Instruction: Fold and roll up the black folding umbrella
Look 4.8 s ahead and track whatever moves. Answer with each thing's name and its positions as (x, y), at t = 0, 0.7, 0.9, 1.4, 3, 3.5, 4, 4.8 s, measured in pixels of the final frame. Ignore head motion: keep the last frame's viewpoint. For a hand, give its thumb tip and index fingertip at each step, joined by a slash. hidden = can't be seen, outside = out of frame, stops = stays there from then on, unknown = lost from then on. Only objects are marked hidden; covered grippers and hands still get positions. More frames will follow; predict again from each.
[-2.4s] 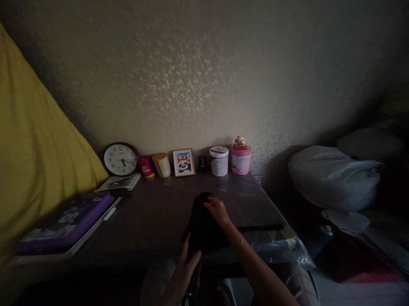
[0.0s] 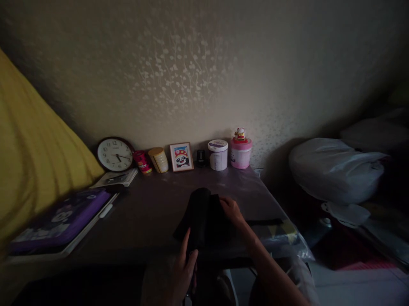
black folding umbrella: (199, 223) (199, 223) (199, 223) (200, 223) (209, 219) (211, 221) (212, 220) (214, 220)
right hand: (221, 201)/(217, 198) (217, 207)/(215, 206) (218, 208)/(216, 209) (224, 204)/(220, 202) (212, 204)/(216, 201) (209, 205)/(215, 202) (209, 204)/(219, 201) (214, 204)/(216, 202)

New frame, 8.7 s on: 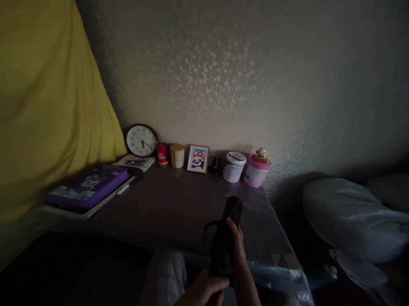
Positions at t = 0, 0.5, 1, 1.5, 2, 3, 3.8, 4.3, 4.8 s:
black folding umbrella: (224, 238) (221, 239) (223, 241) (219, 242) (220, 239) (211, 242) (209, 237) stops
left hand: (226, 279)/(226, 292) (213, 285)/(210, 259) (224, 280)/(225, 286) (208, 291)/(207, 261) (220, 249)/(214, 233) (218, 250)/(219, 238) (211, 247)/(207, 219) (208, 250)/(204, 225) (208, 252)/(203, 226)
right hand: (228, 220)/(227, 219) (223, 220)/(229, 218) (229, 223)/(227, 221) (222, 221)/(227, 222) (224, 223)/(222, 222) (213, 224)/(212, 227) (213, 223)/(211, 225) (208, 227)/(208, 230) (208, 225)/(214, 217)

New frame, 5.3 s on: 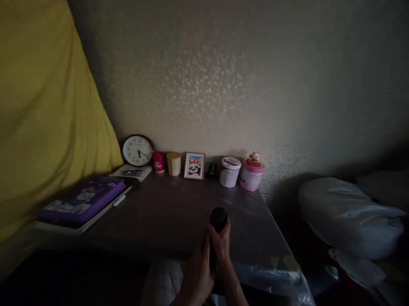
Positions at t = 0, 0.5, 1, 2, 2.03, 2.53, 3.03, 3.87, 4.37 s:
black folding umbrella: (212, 247) (216, 241) (210, 240) (208, 248) (208, 248) (208, 251) (208, 250) (208, 243) (197, 236)
left hand: (209, 269)/(208, 235) (216, 269)/(208, 234) (213, 252)/(210, 251) (207, 280)/(198, 239) (206, 282)/(199, 240) (202, 278)/(201, 244) (202, 278)/(202, 245) (202, 272)/(199, 241) unknown
right hand: (211, 224)/(226, 218) (221, 217)/(231, 213) (227, 222)/(227, 216) (215, 235)/(207, 225) (214, 236)/(206, 225) (211, 232)/(206, 231) (208, 228)/(205, 229) (227, 245)/(217, 242) (246, 240)/(239, 234)

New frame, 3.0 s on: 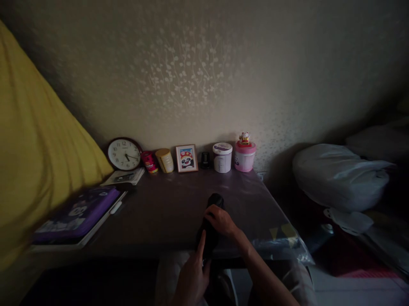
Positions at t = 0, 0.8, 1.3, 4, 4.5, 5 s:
black folding umbrella: (210, 235) (208, 229) (198, 224) (218, 212) stops
right hand: (207, 215)/(204, 217) (227, 227)/(217, 227) (245, 218)/(239, 215) unknown

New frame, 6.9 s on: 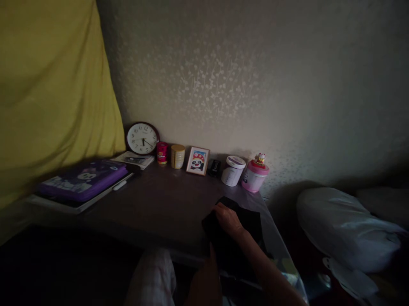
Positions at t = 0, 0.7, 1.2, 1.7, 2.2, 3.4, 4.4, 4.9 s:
left hand: (221, 276)/(211, 243) (224, 275)/(217, 237) (220, 276)/(215, 240) (221, 277)/(218, 245) (223, 275)/(216, 244) (220, 272)/(212, 240) (220, 273)/(212, 240) (219, 279)/(222, 243)
right hand: (218, 211)/(212, 212) (215, 215)/(210, 212) (220, 234)/(216, 232) (222, 218)/(219, 216) (221, 220)/(218, 220) (261, 239)/(261, 245) (218, 213)/(218, 216) (215, 214)/(214, 217)

